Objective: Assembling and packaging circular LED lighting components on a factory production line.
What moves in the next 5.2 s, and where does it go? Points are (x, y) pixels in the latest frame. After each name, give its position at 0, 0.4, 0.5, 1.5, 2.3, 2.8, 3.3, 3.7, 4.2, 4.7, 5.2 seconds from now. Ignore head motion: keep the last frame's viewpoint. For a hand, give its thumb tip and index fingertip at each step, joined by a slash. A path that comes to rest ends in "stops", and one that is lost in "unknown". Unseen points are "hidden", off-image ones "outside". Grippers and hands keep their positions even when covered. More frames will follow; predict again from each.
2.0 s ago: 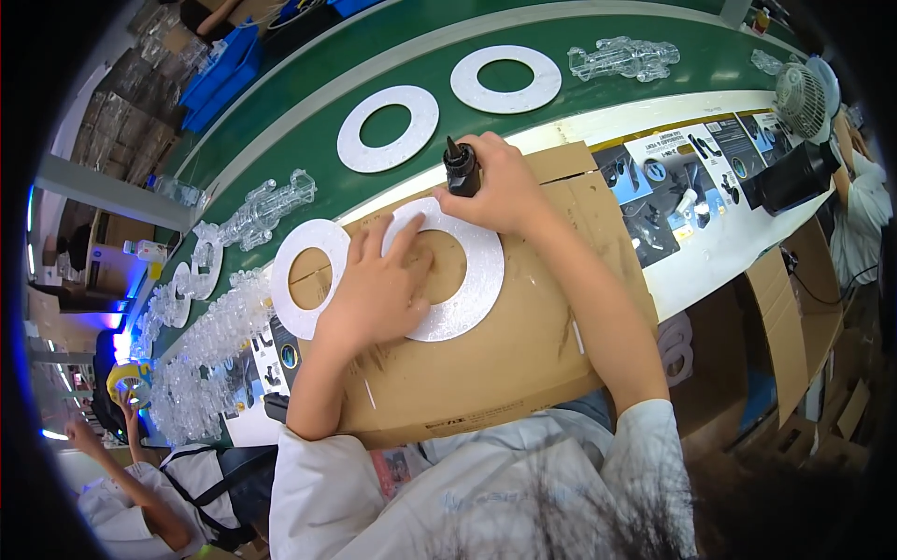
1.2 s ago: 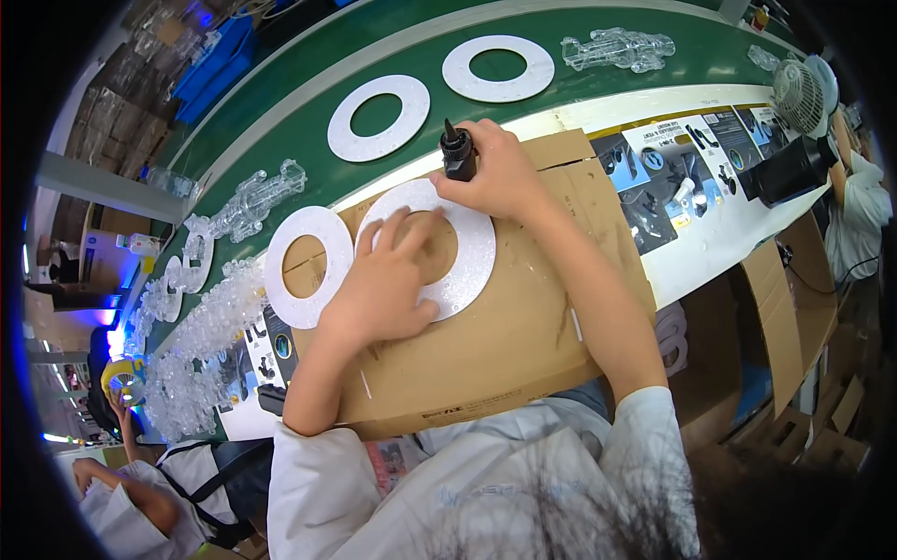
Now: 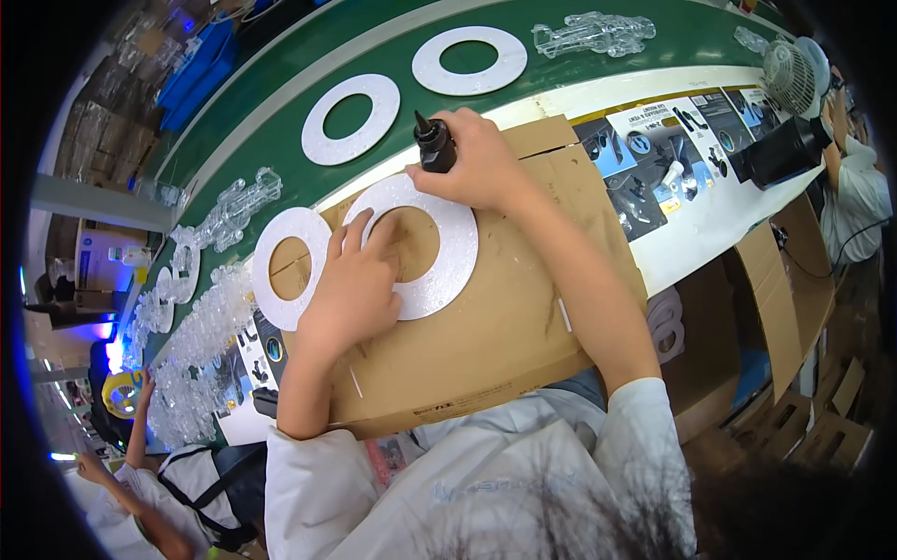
left hand: (381, 290)/(388, 269) (378, 278)/(385, 255) (376, 283)/(388, 255) (384, 227)/(375, 225) (385, 208)/(381, 206) (386, 206)/(406, 212) (450, 279)/(458, 255) (500, 316)/(502, 271) (494, 323)/(491, 277) (504, 303)/(515, 280) (497, 290)/(515, 260)
right hand: (412, 176)/(431, 135) (413, 179)/(430, 137) (412, 179)/(428, 135) (413, 179)/(428, 141) (423, 181)/(434, 145) (423, 182)/(433, 144) (431, 173)/(444, 135) (425, 167)/(441, 129) stops

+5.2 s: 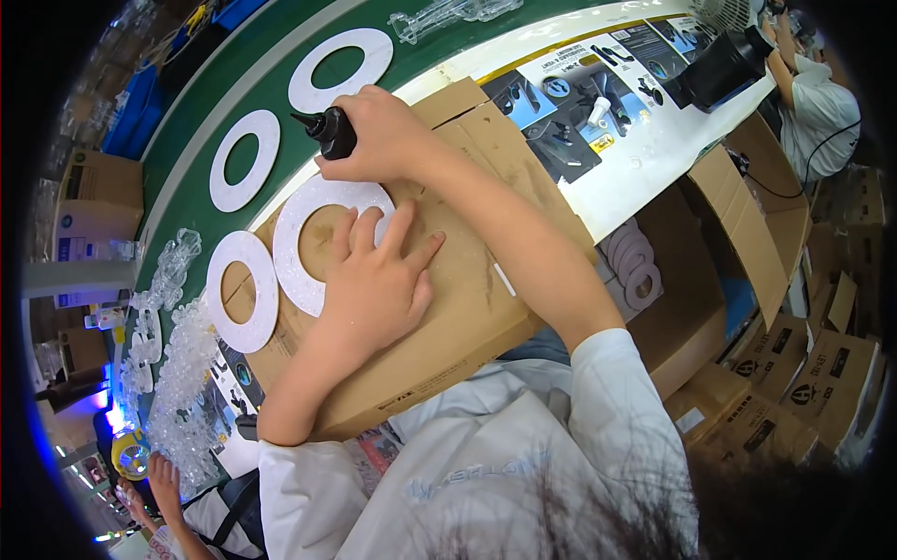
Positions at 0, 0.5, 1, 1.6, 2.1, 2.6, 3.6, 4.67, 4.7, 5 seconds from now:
black glue bottle: (331, 133) (333, 127) (334, 123) (344, 114) (353, 116) (354, 121) (350, 120) stops
left hand: (421, 274)/(434, 240) (428, 279)/(435, 231) (435, 265)/(433, 217) (439, 303)/(458, 263) (405, 234)/(407, 235) (384, 207)/(410, 226) (462, 336)/(436, 320) (384, 244)/(399, 249) (383, 247)/(398, 252) (385, 266)/(394, 263)
right hand: (327, 166)/(340, 123) (326, 161)/(344, 125) (326, 158)/(346, 121) (333, 150)/(353, 112) (339, 150)/(358, 109) (342, 154)/(356, 114) (342, 154)/(358, 115) (342, 157)/(351, 113) (342, 157)/(351, 113) (341, 160)/(357, 124)

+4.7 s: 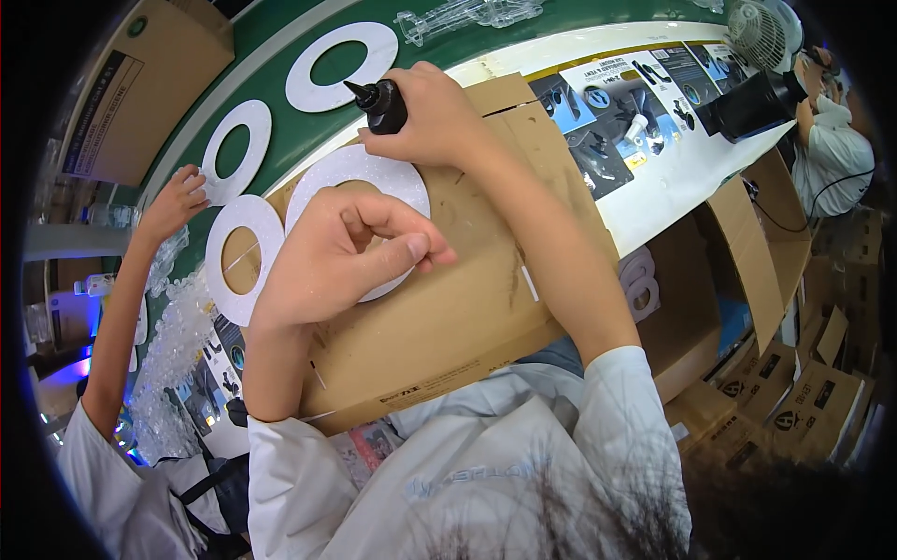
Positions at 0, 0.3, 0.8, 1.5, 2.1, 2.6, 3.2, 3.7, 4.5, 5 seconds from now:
black glue bottle: (383, 106) (380, 110) (381, 109) (379, 111) (379, 112) (399, 103) (410, 99) (411, 98) (419, 89) (412, 87)
left hand: (422, 243)/(435, 250) (424, 264)/(431, 261) (415, 254)/(422, 251) (417, 253)/(424, 247) (422, 253)/(432, 252) (465, 249)/(440, 258) (452, 245)/(450, 241) (454, 240)/(436, 244) (487, 254)/(468, 248) (257, 223)/(253, 215)
right hand: (368, 141)/(382, 95) (368, 143)/(387, 107) (369, 145)/(385, 104) (370, 144)/(382, 100) (370, 145)/(384, 103) (377, 136)/(397, 93) (383, 130)/(400, 92) (392, 123)/(403, 92) (395, 114)/(406, 88) (392, 108)/(404, 82)

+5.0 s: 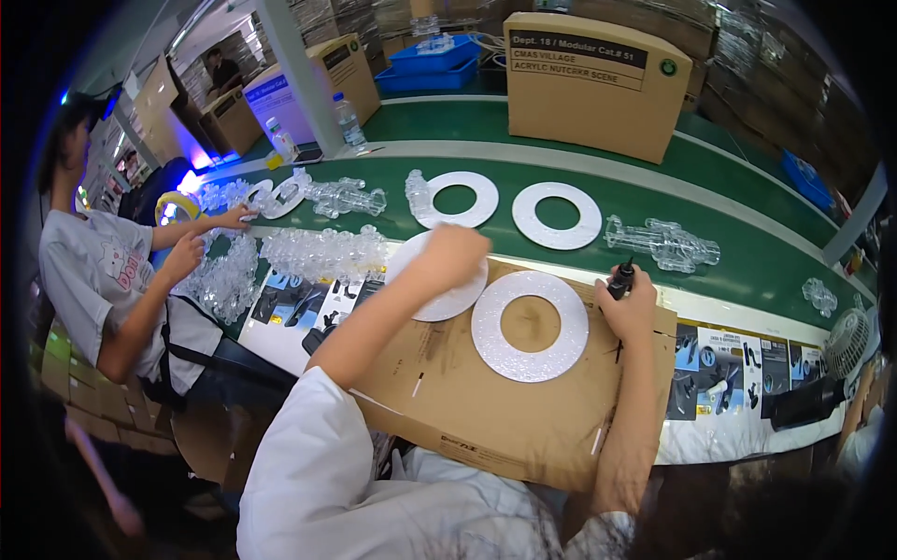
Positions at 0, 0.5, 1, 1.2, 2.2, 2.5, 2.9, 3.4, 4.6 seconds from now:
black glue bottle: (621, 280) (610, 272) (605, 270) (598, 272) (608, 272) (611, 271) (612, 277) (628, 278) (624, 295)
white glittery ring: (436, 276) (430, 270) (586, 143) (740, 166) (725, 260) stops
left hand: (471, 267)/(472, 260) (412, 254)/(408, 230) (572, 115)/(574, 93) (720, 136)/(718, 115) (738, 216)/(737, 209) (769, 157)/(760, 147) (513, 276)/(505, 246) (514, 303)/(517, 283) (516, 310)/(516, 291)
right hand: (602, 283)/(618, 273) (586, 277)/(611, 266) (586, 273)/(608, 265) (583, 278)/(603, 269) (571, 272)/(592, 260) (593, 277)/(611, 275) (594, 278)/(617, 271) (603, 285)/(620, 276) (624, 350)/(637, 329)

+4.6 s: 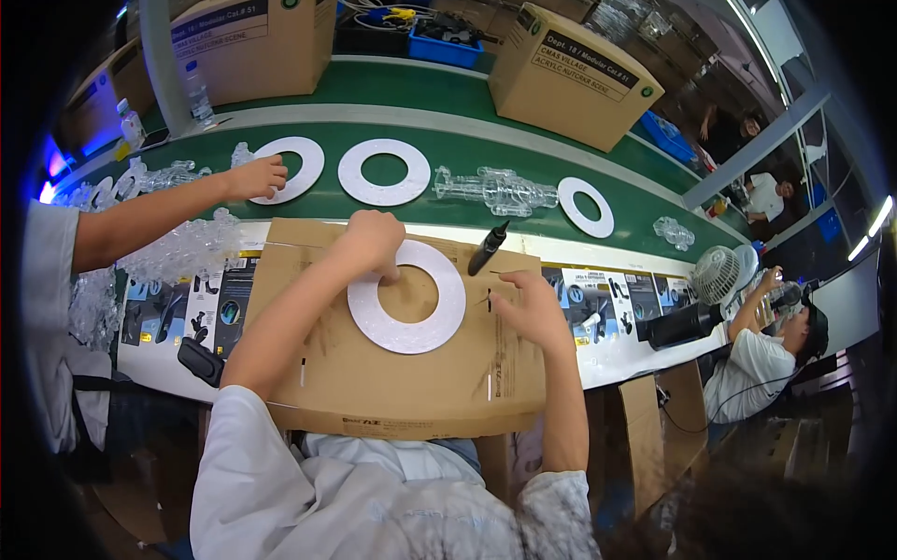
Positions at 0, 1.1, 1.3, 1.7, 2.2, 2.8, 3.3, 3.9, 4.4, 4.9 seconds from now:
white glittery ring: (406, 295) (491, 364) (544, 355) (632, 266) (640, 253) (630, 228) (620, 229) stops
left hand: (382, 276)/(378, 256) (424, 294)/(413, 294) (420, 300)/(409, 300) (420, 316)/(412, 309) (419, 325)/(409, 311) (415, 326)/(405, 313) (420, 327)/(410, 317) (485, 305)/(482, 302) (561, 435)/(560, 431) (525, 412)/(537, 407)
right hand: (496, 299)/(505, 278) (515, 347)/(526, 322) (567, 336)/(576, 308) (645, 256)/(651, 240) (650, 246)/(654, 236) (641, 220)/(645, 207) (629, 215)/(633, 201) (615, 429)/(620, 421) (476, 511)/(504, 513) (488, 499)/(506, 505)

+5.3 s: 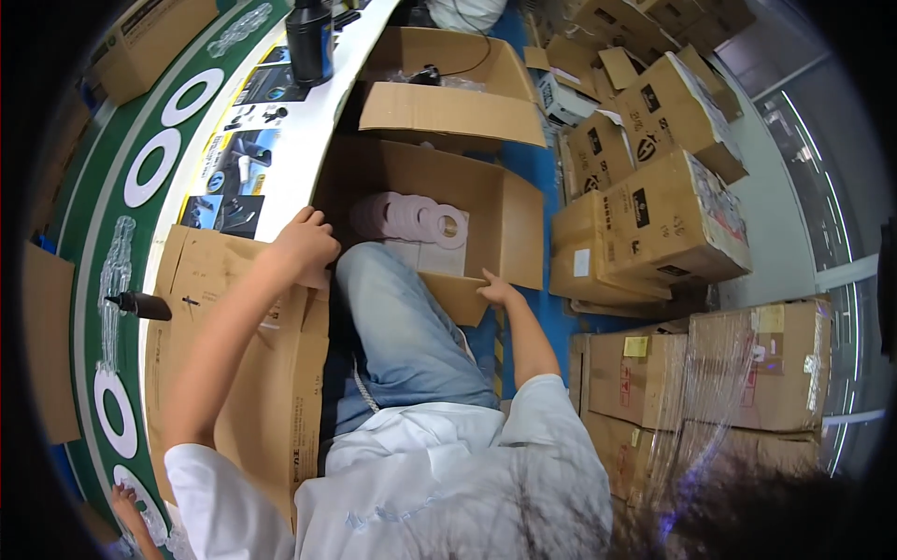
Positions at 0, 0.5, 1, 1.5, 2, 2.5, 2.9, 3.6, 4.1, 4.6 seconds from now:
white flat ring: hidden hidden hidden hidden (455, 230) (436, 222) (416, 214) (431, 199) (423, 211) (418, 224)
white flat ring: hidden hidden (459, 228) (456, 235) (468, 211) (480, 214) (485, 212) (501, 203) (498, 188) (513, 200)
left hand: (324, 277)/(324, 260) (396, 235)/(391, 228) (440, 281)/(428, 283) (449, 284)/(441, 282) (465, 229)/(461, 228) (421, 214)/(433, 222) (430, 218)/(425, 225) (434, 212)/(423, 214) (421, 223)/(411, 222) (417, 232)/(407, 230)
right hand: (481, 290)/(490, 275) (547, 180)/(539, 184) (435, 252)/(446, 245) (433, 256)/(441, 249) (467, 217)/(458, 224) (489, 215)/(478, 218) (504, 222)/(493, 213) (497, 204)/(493, 199) (503, 202)/(487, 220) (495, 201)/(483, 206)

